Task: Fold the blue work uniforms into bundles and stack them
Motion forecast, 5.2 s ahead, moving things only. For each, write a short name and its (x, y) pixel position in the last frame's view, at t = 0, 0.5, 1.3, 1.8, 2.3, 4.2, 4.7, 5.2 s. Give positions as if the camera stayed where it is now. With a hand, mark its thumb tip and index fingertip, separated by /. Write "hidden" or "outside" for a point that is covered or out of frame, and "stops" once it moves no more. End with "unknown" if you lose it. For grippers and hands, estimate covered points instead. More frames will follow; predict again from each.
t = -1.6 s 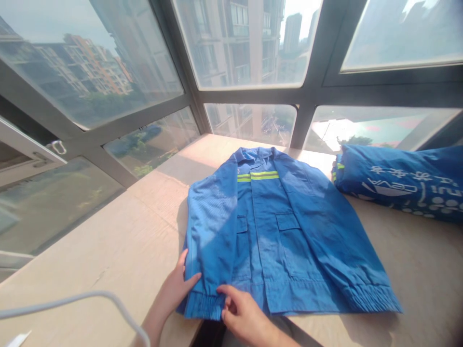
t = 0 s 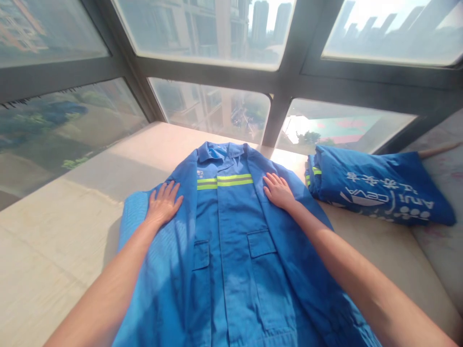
blue work jacket with reflective stripes: (231, 246) (230, 238) (228, 248) (225, 249) (234, 267) (210, 273) (200, 260) (196, 260)
right hand: (266, 188)/(264, 178) (269, 174)/(269, 165) (299, 251)/(296, 229) (298, 272)/(295, 249) (331, 298)/(316, 277) unknown

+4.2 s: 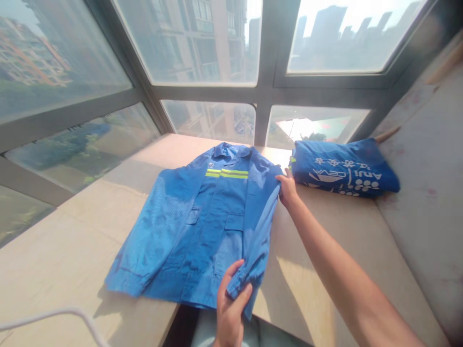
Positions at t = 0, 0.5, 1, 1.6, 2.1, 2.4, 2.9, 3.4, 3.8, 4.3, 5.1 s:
blue work jacket with reflective stripes: (208, 227) (203, 226) (200, 226) (199, 223) (215, 228) (230, 227) (240, 226) (242, 226) (240, 223) (242, 221) (254, 216)
left hand: (248, 283)/(241, 264) (201, 285)/(197, 277) (202, 271)/(202, 262) (202, 268)/(215, 242) (261, 261)/(258, 238) (254, 278)/(258, 255) (177, 284)/(168, 274) (200, 292)/(179, 273) (195, 286)/(190, 280) (207, 297)/(201, 273) (254, 299)/(260, 273)

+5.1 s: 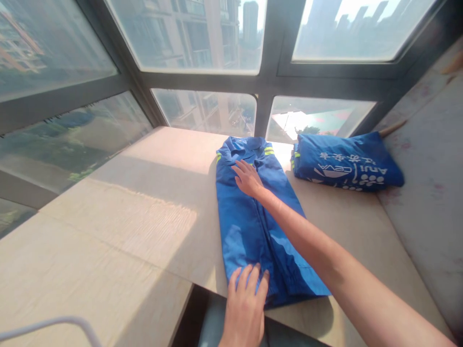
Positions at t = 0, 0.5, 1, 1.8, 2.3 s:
left hand: (263, 300)/(268, 274) (252, 299)/(269, 274) (266, 304)/(275, 278) (256, 300)/(271, 279) (260, 307)/(274, 288)
right hand: (238, 177)/(233, 167) (235, 183)/(235, 173) (244, 204)/(243, 191) (303, 286)/(292, 270) (290, 308)/(279, 278)

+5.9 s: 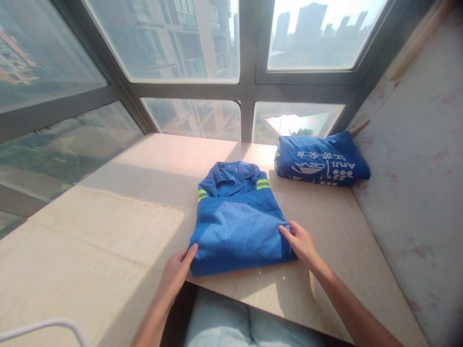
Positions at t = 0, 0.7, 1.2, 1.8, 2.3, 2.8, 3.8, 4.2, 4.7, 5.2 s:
blue work jacket with reflective stripes: (239, 220) (239, 221) (239, 222) (239, 221) (242, 238) (244, 246) (245, 242) (248, 246) (244, 247) (241, 244)
left hand: (200, 245)/(201, 252) (210, 223)/(210, 221) (204, 225)/(194, 214) (227, 219)/(227, 201) (230, 236)/(229, 216) (236, 221)/(236, 214) (257, 190)/(259, 185) (260, 201)/(259, 189) (216, 205)/(215, 194) (218, 206)/(215, 195)
right hand: (280, 226)/(280, 227) (272, 208)/(272, 209) (276, 215)/(271, 204) (254, 212)/(251, 196) (260, 229)/(256, 210) (261, 190)/(258, 180) (257, 194)/(251, 188) (264, 192)/(257, 184) (260, 194)/(254, 190) (231, 200)/(222, 195)

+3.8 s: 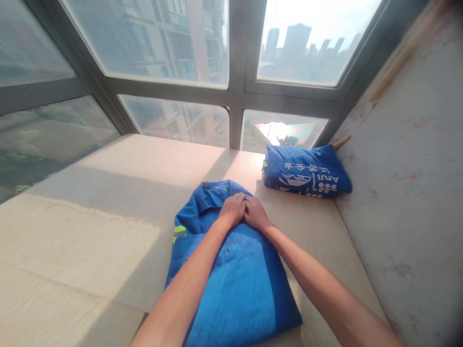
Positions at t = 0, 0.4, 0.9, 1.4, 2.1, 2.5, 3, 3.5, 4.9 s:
blue work jacket with reflective stripes: (230, 262) (232, 266) (228, 267) (225, 265) (225, 268) (227, 265) (226, 263) (230, 278) (232, 276)
left hand: (245, 203)/(246, 197) (247, 215)/(246, 201) (199, 220)/(199, 206) (201, 221)/(199, 208) (190, 220)/(191, 208) (194, 219)/(195, 207) (193, 218)/(194, 206) (151, 263)/(160, 250) (216, 228)/(222, 217)
right hand: (244, 207)/(239, 200) (252, 206)/(244, 196) (248, 208)/(241, 202) (216, 214)/(206, 209) (195, 223)/(193, 217) (217, 217)/(212, 208) (240, 212)/(238, 202) (274, 237)/(265, 231) (224, 237)/(216, 224)

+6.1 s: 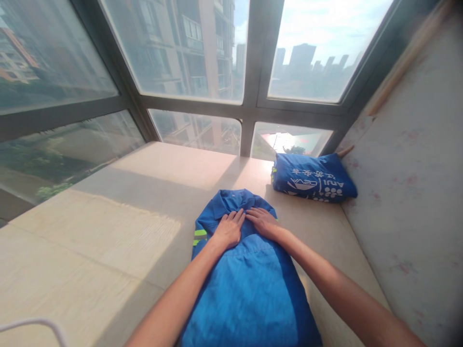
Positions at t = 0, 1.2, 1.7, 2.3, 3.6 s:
blue work jacket with reflective stripes: (245, 268) (245, 262) (244, 266) (244, 272) (237, 216)
left hand: (239, 229)/(246, 215) (239, 231)/(246, 216) (238, 231)/(245, 217) (185, 283)/(205, 270) (199, 224)/(203, 227)
right hand: (254, 222)/(243, 217) (247, 196)/(246, 198) (247, 194)/(245, 193) (299, 270)/(285, 259) (273, 215)/(269, 218)

